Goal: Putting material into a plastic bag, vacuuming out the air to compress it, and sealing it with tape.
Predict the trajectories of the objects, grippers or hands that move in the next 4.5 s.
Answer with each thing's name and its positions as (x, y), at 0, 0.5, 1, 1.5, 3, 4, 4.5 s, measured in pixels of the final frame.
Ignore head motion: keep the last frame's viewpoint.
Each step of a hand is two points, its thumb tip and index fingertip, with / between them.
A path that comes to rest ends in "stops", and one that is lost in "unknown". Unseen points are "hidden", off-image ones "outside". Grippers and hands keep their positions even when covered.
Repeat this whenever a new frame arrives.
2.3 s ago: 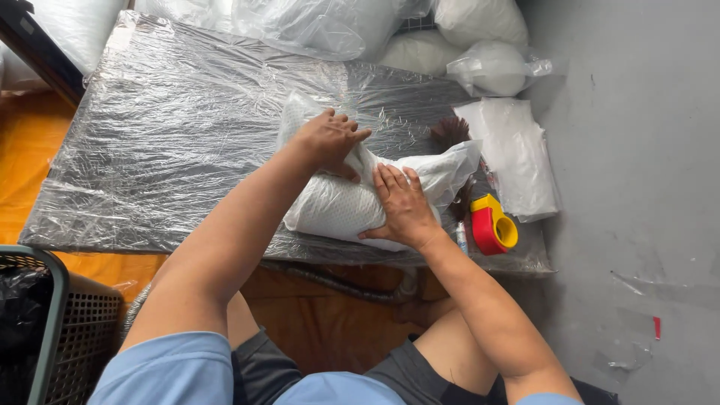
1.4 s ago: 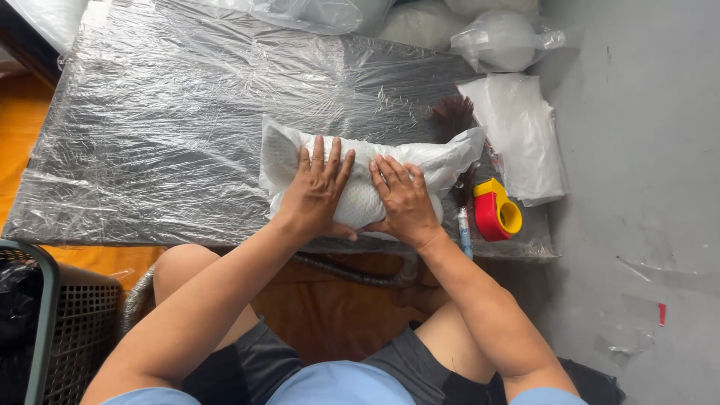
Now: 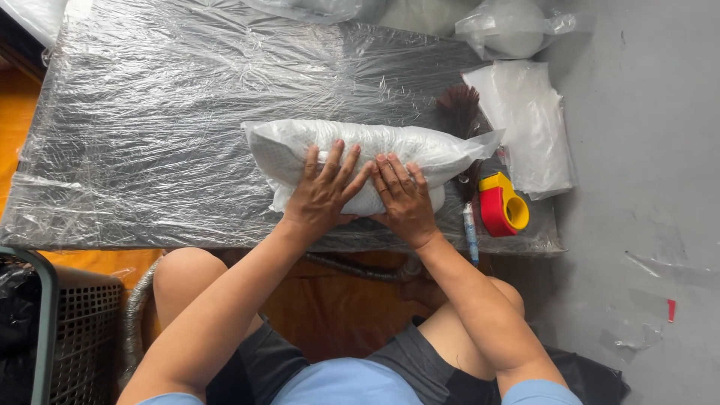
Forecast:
right hand: (358, 207)/(371, 165) (382, 179)/(380, 133) (396, 171)/(408, 130) (380, 186)/(410, 139) (390, 163)/(386, 135) (376, 210)/(374, 164) (376, 210)/(376, 163)

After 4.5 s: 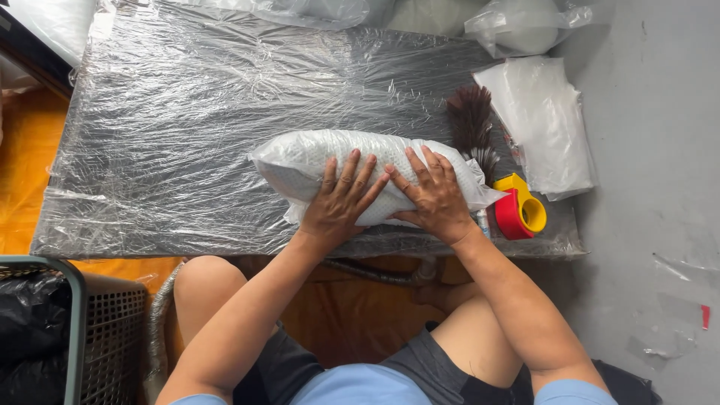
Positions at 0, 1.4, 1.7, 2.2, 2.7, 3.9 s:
white pillow in clear plastic bag: (366, 177) (375, 175) (378, 176) (371, 178) (351, 182) (354, 177)
red and yellow tape dispenser: (519, 208) (520, 201) (562, 194) (459, 157) (393, 154) (393, 157)
left hand: (361, 222)/(384, 174) (372, 201)/(388, 178) (372, 196)/(392, 177) (379, 197)/(393, 174) (374, 194)/(384, 174) (372, 191)/(381, 166)
right hand: (387, 215)/(385, 168) (510, 220)/(525, 218) (560, 206)/(566, 216) (539, 142)/(515, 148) (442, 120)/(437, 139) (423, 128)/(419, 144)

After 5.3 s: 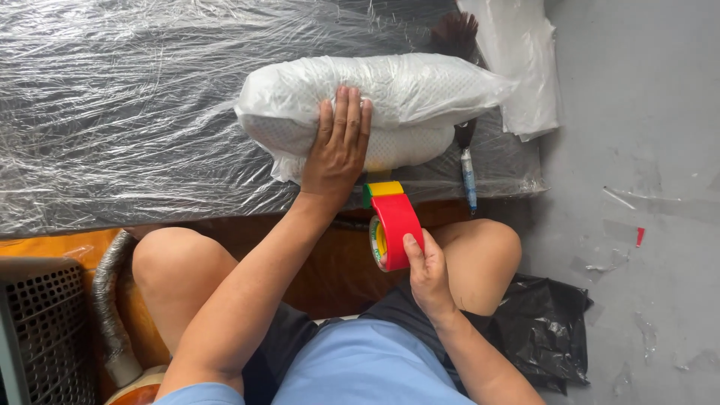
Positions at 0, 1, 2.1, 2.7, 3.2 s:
red and yellow tape dispenser: (393, 227) (390, 212) (406, 233) (503, 149) (537, 159)
left hand: (357, 132)/(368, 100) (372, 171)/(373, 109) stops
right hand: (412, 233)/(396, 241) (394, 219)/(386, 237) (417, 219)/(404, 219) (491, 159)/(501, 160) (442, 131)/(444, 98)

